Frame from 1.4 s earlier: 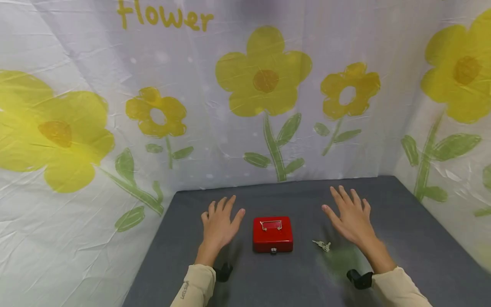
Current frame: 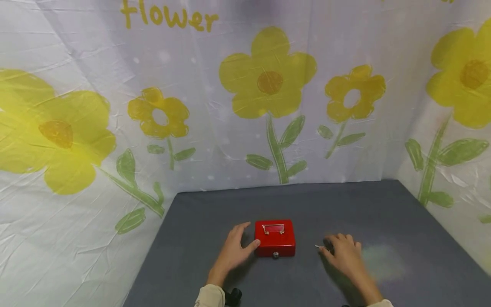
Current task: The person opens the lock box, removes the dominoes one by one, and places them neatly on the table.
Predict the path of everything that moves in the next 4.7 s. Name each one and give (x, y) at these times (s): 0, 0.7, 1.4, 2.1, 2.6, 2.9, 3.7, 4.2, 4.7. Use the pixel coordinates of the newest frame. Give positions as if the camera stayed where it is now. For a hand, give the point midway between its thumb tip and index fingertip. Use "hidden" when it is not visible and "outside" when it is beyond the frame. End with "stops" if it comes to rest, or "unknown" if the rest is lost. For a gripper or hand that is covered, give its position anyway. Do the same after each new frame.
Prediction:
bunch of small silver keys: (320, 247) (320, 247) (309, 253) (292, 257) (280, 257) stops
right hand: (316, 244) (317, 252) (309, 260) (292, 263) (280, 264) (278, 264) (274, 263) stops

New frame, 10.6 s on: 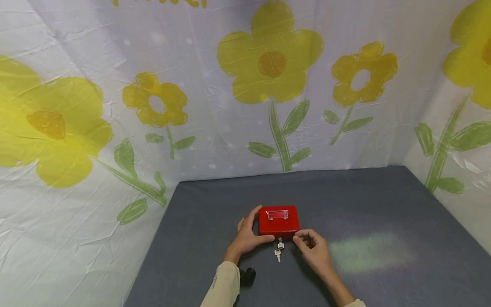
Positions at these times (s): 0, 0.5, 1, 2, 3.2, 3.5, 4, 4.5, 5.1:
right hand: (289, 237) (288, 222) (284, 221) (285, 218) (284, 221) (284, 220) (284, 218) stops

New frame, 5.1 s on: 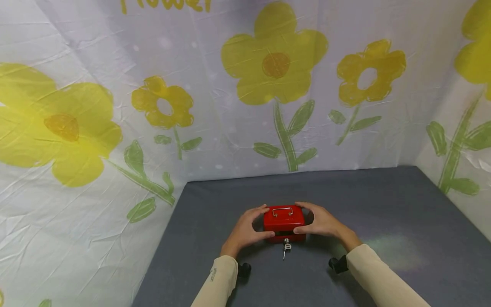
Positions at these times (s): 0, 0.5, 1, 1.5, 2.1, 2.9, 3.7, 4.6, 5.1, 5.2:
left hand: (268, 220) (268, 218) (266, 214) (265, 208) (265, 203) (262, 193) (258, 206) (266, 223) stops
right hand: (290, 215) (290, 218) (290, 214) (290, 208) (289, 204) (289, 199) (300, 201) (296, 213) (281, 218) (278, 220)

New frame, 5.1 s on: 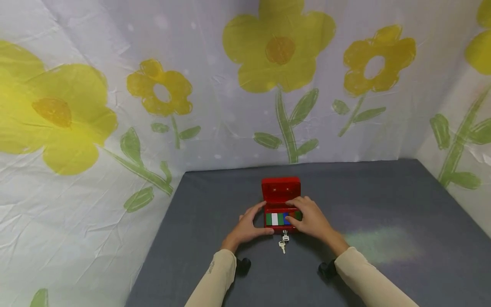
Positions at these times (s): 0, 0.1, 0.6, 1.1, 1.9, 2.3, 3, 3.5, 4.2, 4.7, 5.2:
green domino: (269, 219) (269, 219) (269, 219) (269, 219) (270, 217) (269, 217) (272, 215) (279, 216) (291, 213) (304, 211) (315, 213)
right hand: (281, 211) (278, 212) (267, 216) (262, 218) (262, 219) (262, 218) (265, 215) (271, 214) (283, 213) (295, 209) (307, 212)

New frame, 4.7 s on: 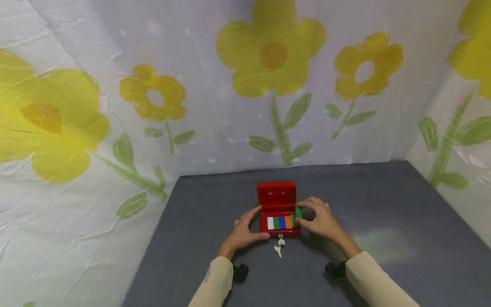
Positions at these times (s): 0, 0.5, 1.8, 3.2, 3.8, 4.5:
green domino: (299, 213) (310, 216) (313, 220) hidden hidden (314, 218)
right hand: (290, 212) (302, 215) (306, 219) (291, 215) (284, 216) (272, 218)

